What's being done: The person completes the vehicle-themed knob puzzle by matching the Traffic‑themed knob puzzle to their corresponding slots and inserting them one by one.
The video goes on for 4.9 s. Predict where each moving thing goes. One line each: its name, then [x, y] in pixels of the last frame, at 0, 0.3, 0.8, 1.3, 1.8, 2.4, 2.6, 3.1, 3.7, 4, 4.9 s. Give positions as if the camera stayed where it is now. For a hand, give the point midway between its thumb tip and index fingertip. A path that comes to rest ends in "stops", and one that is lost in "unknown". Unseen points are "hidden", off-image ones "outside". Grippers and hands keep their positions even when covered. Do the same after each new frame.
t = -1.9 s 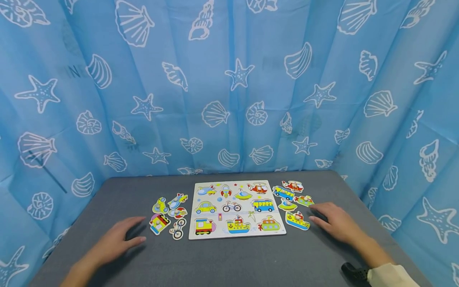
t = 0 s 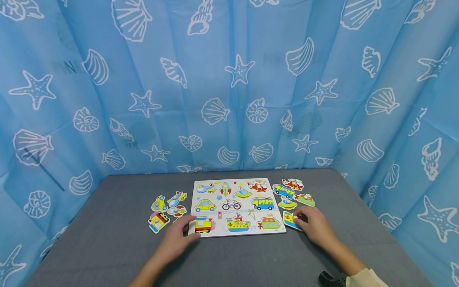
yellow and blue ship puzzle piece: [294, 220] [287, 219] [273, 219] [254, 225] [245, 227] [237, 225] stops
right hand: [298, 219] [291, 218] [277, 218] [259, 223] [250, 226] [240, 222] [239, 222] [239, 223] [248, 217] [257, 210] [284, 205]

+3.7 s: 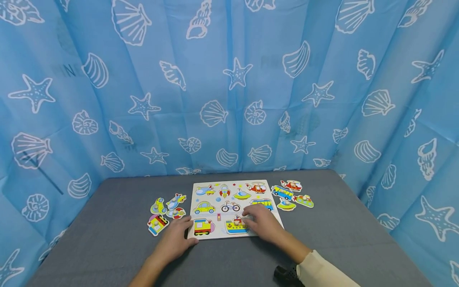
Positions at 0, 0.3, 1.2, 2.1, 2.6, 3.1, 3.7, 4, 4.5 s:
yellow flying saucer puzzle piece: [286, 205] [286, 205] hidden [286, 205] [286, 206] [288, 210] [279, 220] [274, 222] [266, 222]
right hand: [248, 218] [256, 211] [283, 206] [291, 203] [290, 205] [292, 209] [284, 217] [279, 220] [271, 221]

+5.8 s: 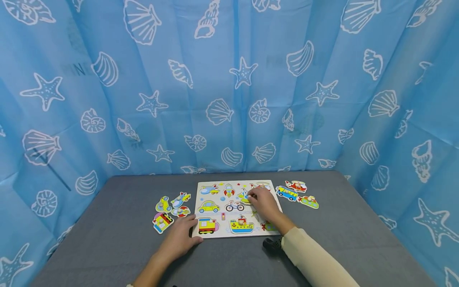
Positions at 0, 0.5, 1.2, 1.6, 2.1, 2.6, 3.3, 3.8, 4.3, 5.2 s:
blue bus puzzle piece: [287, 193] [287, 193] [287, 193] [287, 193] [287, 193] [287, 193] [286, 193] [286, 192] [285, 195] [274, 204]
right hand: [252, 197] [250, 193] [250, 194] [256, 193] [272, 190] [286, 191] [292, 192] [292, 192] [290, 194] [278, 204]

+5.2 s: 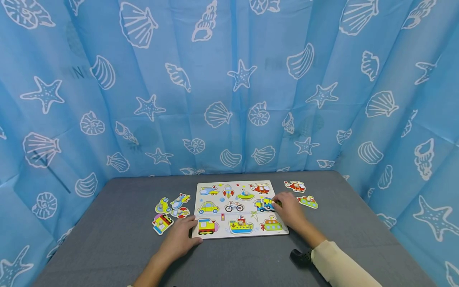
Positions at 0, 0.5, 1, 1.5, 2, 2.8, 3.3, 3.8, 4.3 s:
right hand: [276, 203] [271, 204] [269, 204] [268, 204] [270, 203] [287, 198] [301, 199] [310, 200] [312, 200]

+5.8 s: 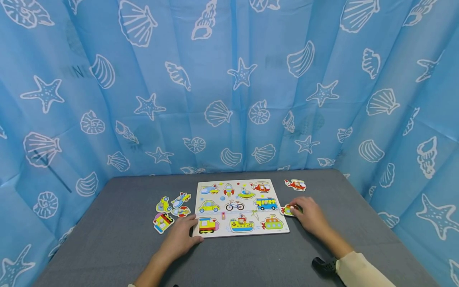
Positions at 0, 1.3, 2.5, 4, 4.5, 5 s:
green submarine puzzle piece: [292, 210] [273, 223] stops
right hand: [295, 208] [278, 221] [274, 222] [286, 189] [295, 183] [299, 184]

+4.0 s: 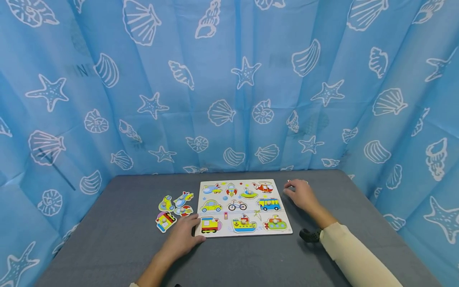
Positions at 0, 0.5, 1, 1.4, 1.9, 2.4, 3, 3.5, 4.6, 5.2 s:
red helicopter puzzle piece: [299, 185] [299, 185] [298, 184] [298, 186] [296, 188] [288, 187] [273, 187] [267, 187] stops
right hand: [289, 189] [298, 183] [302, 185] [304, 186] [303, 187] [295, 186] [281, 186] [273, 186] stops

